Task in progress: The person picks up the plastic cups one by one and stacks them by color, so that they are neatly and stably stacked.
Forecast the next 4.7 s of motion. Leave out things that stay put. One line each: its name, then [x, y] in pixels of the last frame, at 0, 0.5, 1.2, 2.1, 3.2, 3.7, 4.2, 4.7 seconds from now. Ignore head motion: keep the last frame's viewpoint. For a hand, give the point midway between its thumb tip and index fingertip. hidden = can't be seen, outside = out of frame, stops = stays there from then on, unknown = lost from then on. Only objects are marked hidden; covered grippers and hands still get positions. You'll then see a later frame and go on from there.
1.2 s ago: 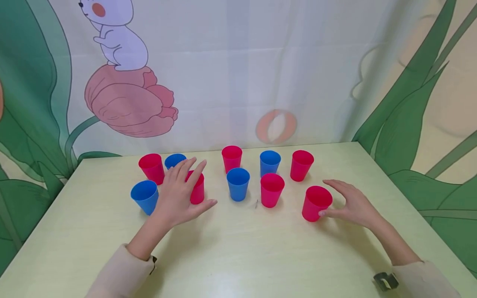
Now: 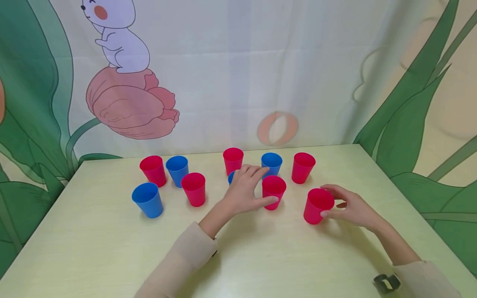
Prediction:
red plastic cup: [274, 192] [274, 192] [275, 193] [281, 189] [305, 182] [316, 182] [319, 187] [320, 192]
left hand: [270, 181] [273, 183] [273, 183] [282, 180] [302, 174] [310, 173] [312, 177] [313, 182]

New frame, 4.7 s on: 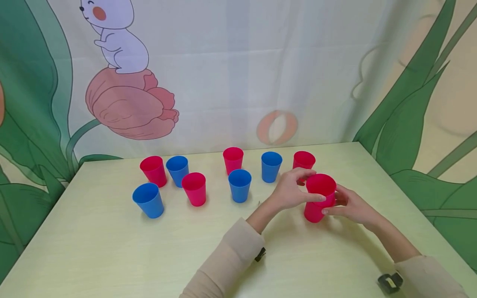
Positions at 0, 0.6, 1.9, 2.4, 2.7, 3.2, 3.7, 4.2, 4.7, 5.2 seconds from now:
red plastic cup: [315, 213] [315, 212] [323, 206] stops
red plastic cup: [303, 161] [303, 161] [303, 161] [303, 166] [303, 166] [303, 166] [305, 166] [307, 166] [311, 168] [312, 167]
left hand: [313, 180] [315, 186] [298, 161] [298, 155] [298, 156] [299, 158] [300, 160] [302, 159] stops

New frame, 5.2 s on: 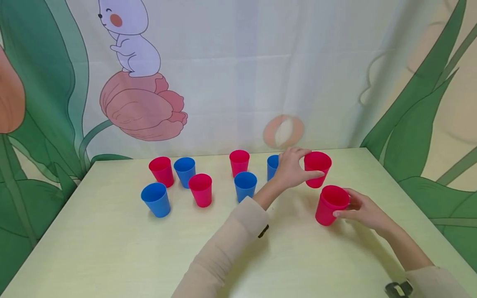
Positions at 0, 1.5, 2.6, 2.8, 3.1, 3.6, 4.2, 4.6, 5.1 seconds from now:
red plastic cup: [317, 169] [329, 171] [335, 188] [336, 190] [336, 192] stops
left hand: [311, 160] [322, 166] [328, 179] [328, 181] [329, 185] [326, 188] [317, 184] [299, 182] [278, 184]

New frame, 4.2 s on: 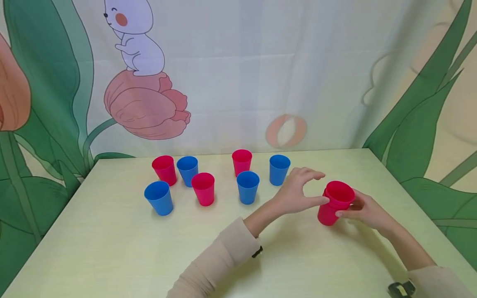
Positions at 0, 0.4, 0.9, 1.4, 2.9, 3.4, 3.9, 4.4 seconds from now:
left hand: [319, 184] [302, 181] [280, 183] [257, 187] [207, 177] stops

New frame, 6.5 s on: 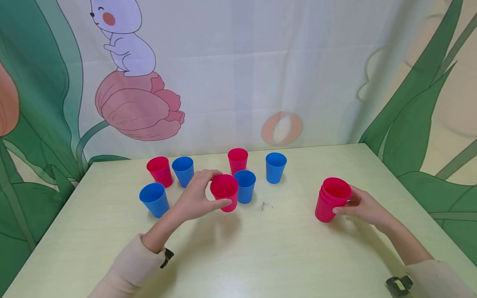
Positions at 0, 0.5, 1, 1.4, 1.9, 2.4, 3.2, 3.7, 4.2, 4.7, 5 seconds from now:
red plastic cup: [225, 192] [235, 191] [239, 191] [247, 186] [263, 178] [278, 175] [307, 169] [316, 167] [323, 168] [329, 172] [332, 176]
left hand: [228, 185] [236, 183] [240, 183] [247, 178] [261, 170] [275, 168] [300, 163] [306, 161] [313, 160] [320, 164] [324, 168]
right hand: [326, 195] [325, 195] [327, 190] [331, 185] stops

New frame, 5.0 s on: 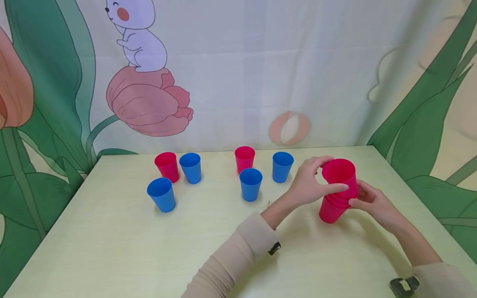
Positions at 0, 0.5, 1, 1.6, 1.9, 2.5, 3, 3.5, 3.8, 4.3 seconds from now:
red plastic cup: [341, 177] [343, 181] [345, 183] stops
left hand: [332, 169] [334, 173] [337, 177] [333, 180] [332, 181] [319, 176] [306, 172] [292, 170] [281, 167] [265, 161]

